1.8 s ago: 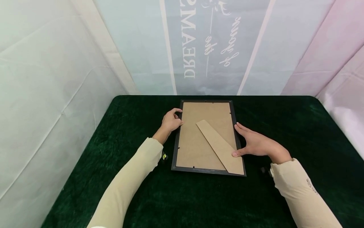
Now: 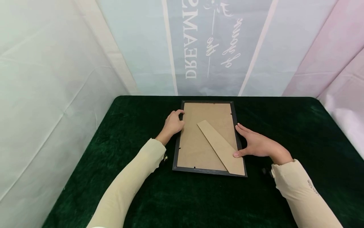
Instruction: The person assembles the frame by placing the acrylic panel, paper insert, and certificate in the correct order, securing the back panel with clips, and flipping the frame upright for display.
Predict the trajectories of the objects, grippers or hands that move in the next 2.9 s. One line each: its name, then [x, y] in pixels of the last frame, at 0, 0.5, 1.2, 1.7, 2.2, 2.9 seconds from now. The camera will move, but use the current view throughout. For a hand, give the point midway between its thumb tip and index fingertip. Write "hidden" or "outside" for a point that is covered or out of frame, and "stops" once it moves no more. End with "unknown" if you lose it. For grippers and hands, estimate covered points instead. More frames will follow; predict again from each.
left hand: [185, 117] [185, 117] [182, 135] stops

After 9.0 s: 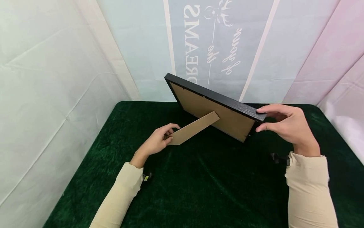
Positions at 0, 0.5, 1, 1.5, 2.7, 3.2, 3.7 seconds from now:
left hand: [178, 133] [182, 131] [181, 126] [178, 123] [183, 121] [223, 131] unknown
right hand: [263, 121] [264, 122] [253, 130] [229, 142] [229, 138] [235, 138] unknown

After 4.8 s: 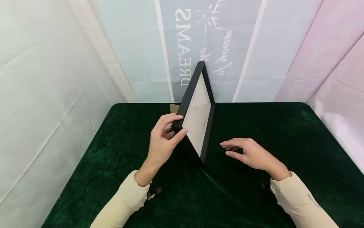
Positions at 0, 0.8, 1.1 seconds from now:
left hand: [187, 124] [164, 118] unknown
right hand: [228, 149] [231, 106] unknown

